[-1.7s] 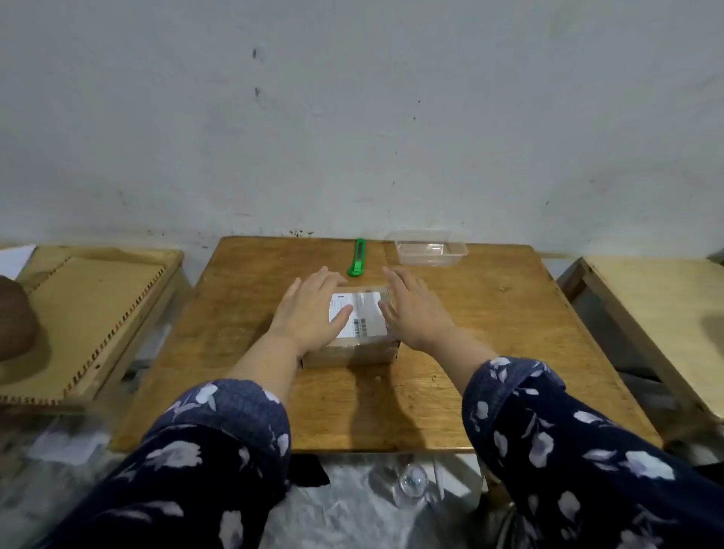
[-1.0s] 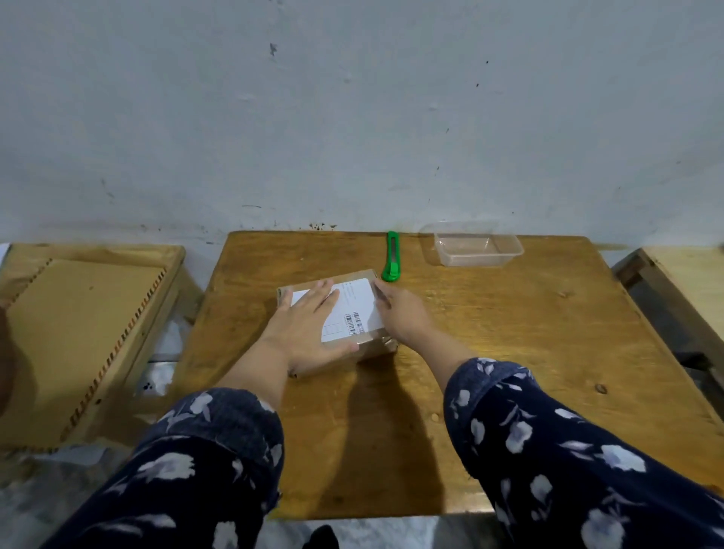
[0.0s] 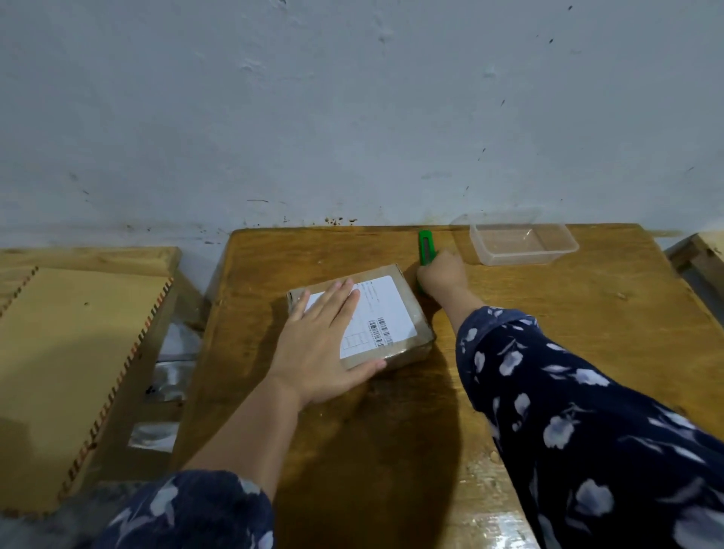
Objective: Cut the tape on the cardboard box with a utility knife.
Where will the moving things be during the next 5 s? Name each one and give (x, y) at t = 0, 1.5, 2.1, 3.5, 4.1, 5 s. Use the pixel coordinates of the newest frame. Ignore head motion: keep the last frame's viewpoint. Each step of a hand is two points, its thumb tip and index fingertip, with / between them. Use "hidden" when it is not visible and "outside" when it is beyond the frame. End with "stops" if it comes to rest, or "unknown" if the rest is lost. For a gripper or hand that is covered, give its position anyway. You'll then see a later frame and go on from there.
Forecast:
cardboard box with white label: (360, 323) (360, 323) (360, 323) (353, 342) stops
green utility knife: (427, 254) (464, 332) (438, 320) (426, 313) (427, 325) (444, 369)
left hand: (384, 356)/(357, 282) (398, 316)/(376, 273) stops
right hand: (423, 267)/(437, 257) (474, 353)/(473, 336) (453, 339)/(447, 298) (441, 339)/(439, 290) (442, 348)/(432, 300) (461, 393)/(446, 342)

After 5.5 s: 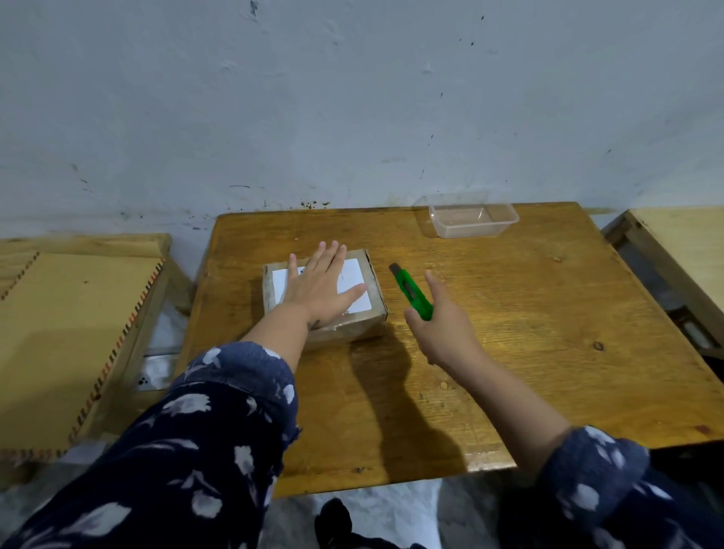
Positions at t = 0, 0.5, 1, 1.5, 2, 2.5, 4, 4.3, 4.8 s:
cardboard box with white label: (325, 295) (322, 280) (328, 272) (342, 272) (347, 272) (346, 272) (344, 270) (343, 271) (340, 277)
green utility knife: (413, 292) (394, 254) (403, 236) (412, 269) (408, 263) (409, 273) (404, 274) (404, 251) (412, 245)
left hand: (364, 281)/(343, 243) (342, 325)/(337, 259) (350, 329)/(357, 257) (395, 317)/(367, 253) (384, 311)/(363, 251) (371, 286)/(364, 252) (370, 244)/(365, 219) (376, 246)/(363, 219) (391, 252)/(360, 216)
right hand: (408, 305)/(427, 262) (381, 279)/(390, 246) (399, 249)/(410, 216) (423, 270)/(422, 251) (418, 267)/(416, 248) (420, 277)/(417, 256) (415, 273)/(411, 257) (419, 262)/(408, 240) (424, 244)/(411, 231)

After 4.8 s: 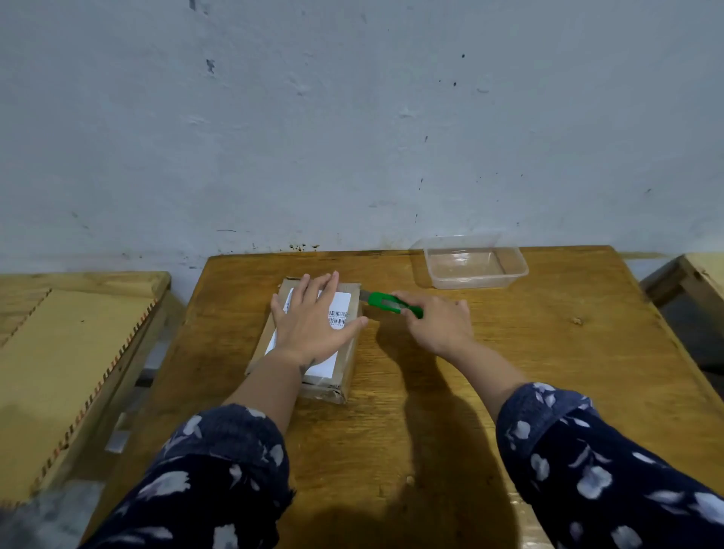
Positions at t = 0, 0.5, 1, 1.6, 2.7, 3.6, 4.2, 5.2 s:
green utility knife: (391, 303) (387, 309) (388, 323) (389, 343) (380, 357) (371, 354) (363, 371) (391, 381)
left hand: (364, 313)/(337, 269) (338, 298)/(337, 271) (343, 304)/(345, 275) (345, 306)/(345, 277) (332, 393)/(338, 323) (342, 371)/(340, 309) (334, 347)/(339, 310) (341, 334)/(341, 300)
right hand: (404, 305)/(392, 286) (400, 306)/(387, 291) (399, 323)/(387, 308) (402, 344)/(391, 326) (393, 368)/(386, 342) (374, 369)/(381, 344) (365, 386)/(375, 360) (398, 395)/(398, 369)

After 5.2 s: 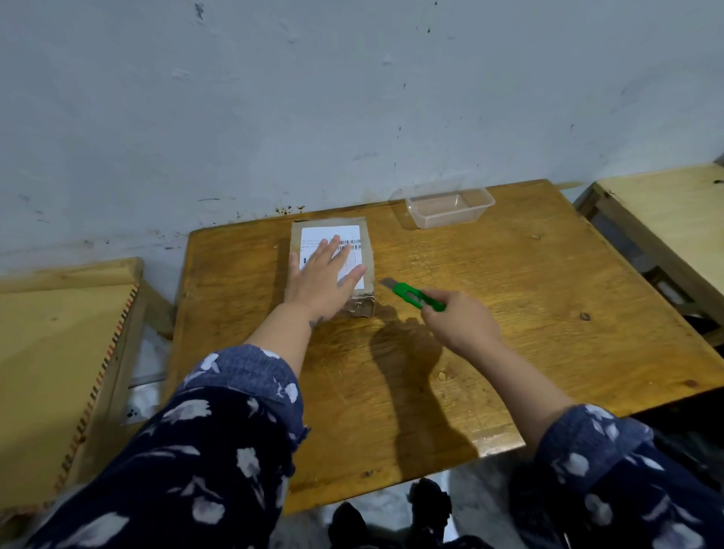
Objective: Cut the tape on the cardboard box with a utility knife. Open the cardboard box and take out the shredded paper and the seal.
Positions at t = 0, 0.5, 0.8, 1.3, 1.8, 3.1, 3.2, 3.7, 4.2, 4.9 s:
green utility knife: (414, 295) (337, 283) (323, 288) (326, 284) (316, 293) (393, 291) (401, 285) (447, 259) (396, 227) (391, 232)
left hand: (362, 265)/(349, 241) (314, 305)/(309, 255) (312, 307)/(308, 254) (309, 305)/(306, 254) (302, 306)/(307, 257) (315, 304)/(306, 255) (332, 306)/(307, 255) (373, 263)/(339, 230) (376, 266)/(335, 230) (366, 283)/(329, 236)
right hand: (424, 302)/(416, 286) (361, 276)/(344, 258) (348, 287)/(323, 261) (353, 287)/(329, 259) (344, 293)/(323, 270) (423, 274)/(387, 269) (426, 271)/(398, 264) (441, 258)/(437, 235) (387, 238)/(398, 233) (367, 232)/(360, 226)

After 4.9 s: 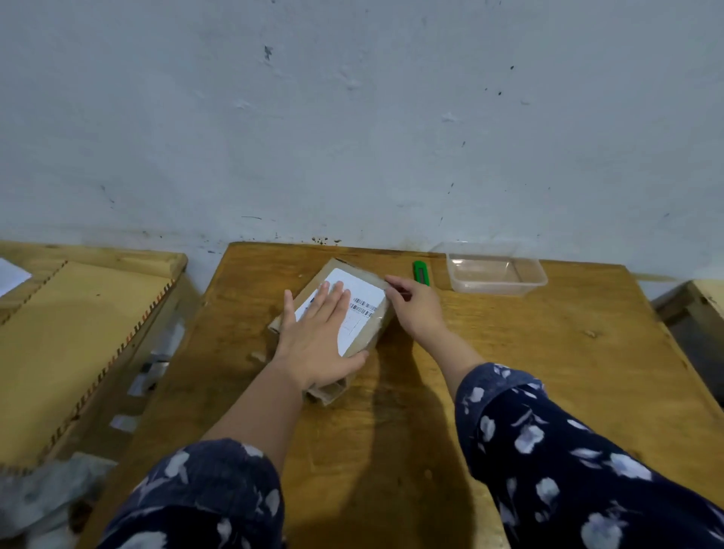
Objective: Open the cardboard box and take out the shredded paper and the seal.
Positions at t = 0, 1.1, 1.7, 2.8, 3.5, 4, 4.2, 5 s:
cardboard box with white label: (334, 323) (308, 395) (310, 393) (322, 357) (313, 361) stops
white shredded paper: hidden hidden (315, 378) (315, 378) (308, 372) (316, 378) (317, 377) (391, 343)
left hand: (370, 344)/(346, 283) (284, 434)/(250, 345) (289, 408)/(260, 350) (267, 299)/(253, 253) (297, 407)/(313, 333) (297, 417)/(325, 334) (298, 405)/(326, 335) (362, 367)/(398, 300)
right hand: (388, 287)/(385, 277) (353, 431)/(384, 388) (375, 329)/(399, 309) (383, 299)/(412, 250) (303, 414)/(330, 334) (323, 409)/(333, 333) (321, 397)/(333, 339) (392, 381)/(412, 302)

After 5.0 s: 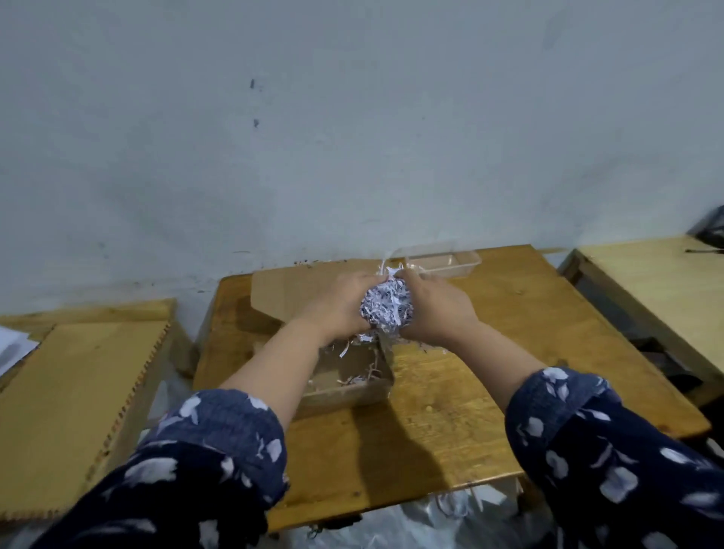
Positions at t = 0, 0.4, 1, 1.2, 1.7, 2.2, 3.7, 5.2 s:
white shredded paper: (387, 304) (468, 325) (485, 325) (492, 322) (483, 334) (510, 334) (534, 315) (534, 315)
small brown pack with teal tube: hidden hidden hidden hidden hidden hidden (474, 338) (529, 279)
left hand: (369, 327)/(384, 276) (439, 335)/(459, 295) (465, 344)/(455, 291) (471, 330)/(442, 292) (458, 339)/(458, 319) (464, 338)/(467, 322) (458, 347)/(456, 321) (490, 317)/(482, 302)
right hand: (394, 328)/(395, 272) (461, 343)/(466, 308) (485, 340)/(466, 303) (486, 304)/(483, 304) (480, 338)/(470, 316) (515, 340)/(489, 309) (481, 342)/(475, 325) (527, 271)/(511, 280)

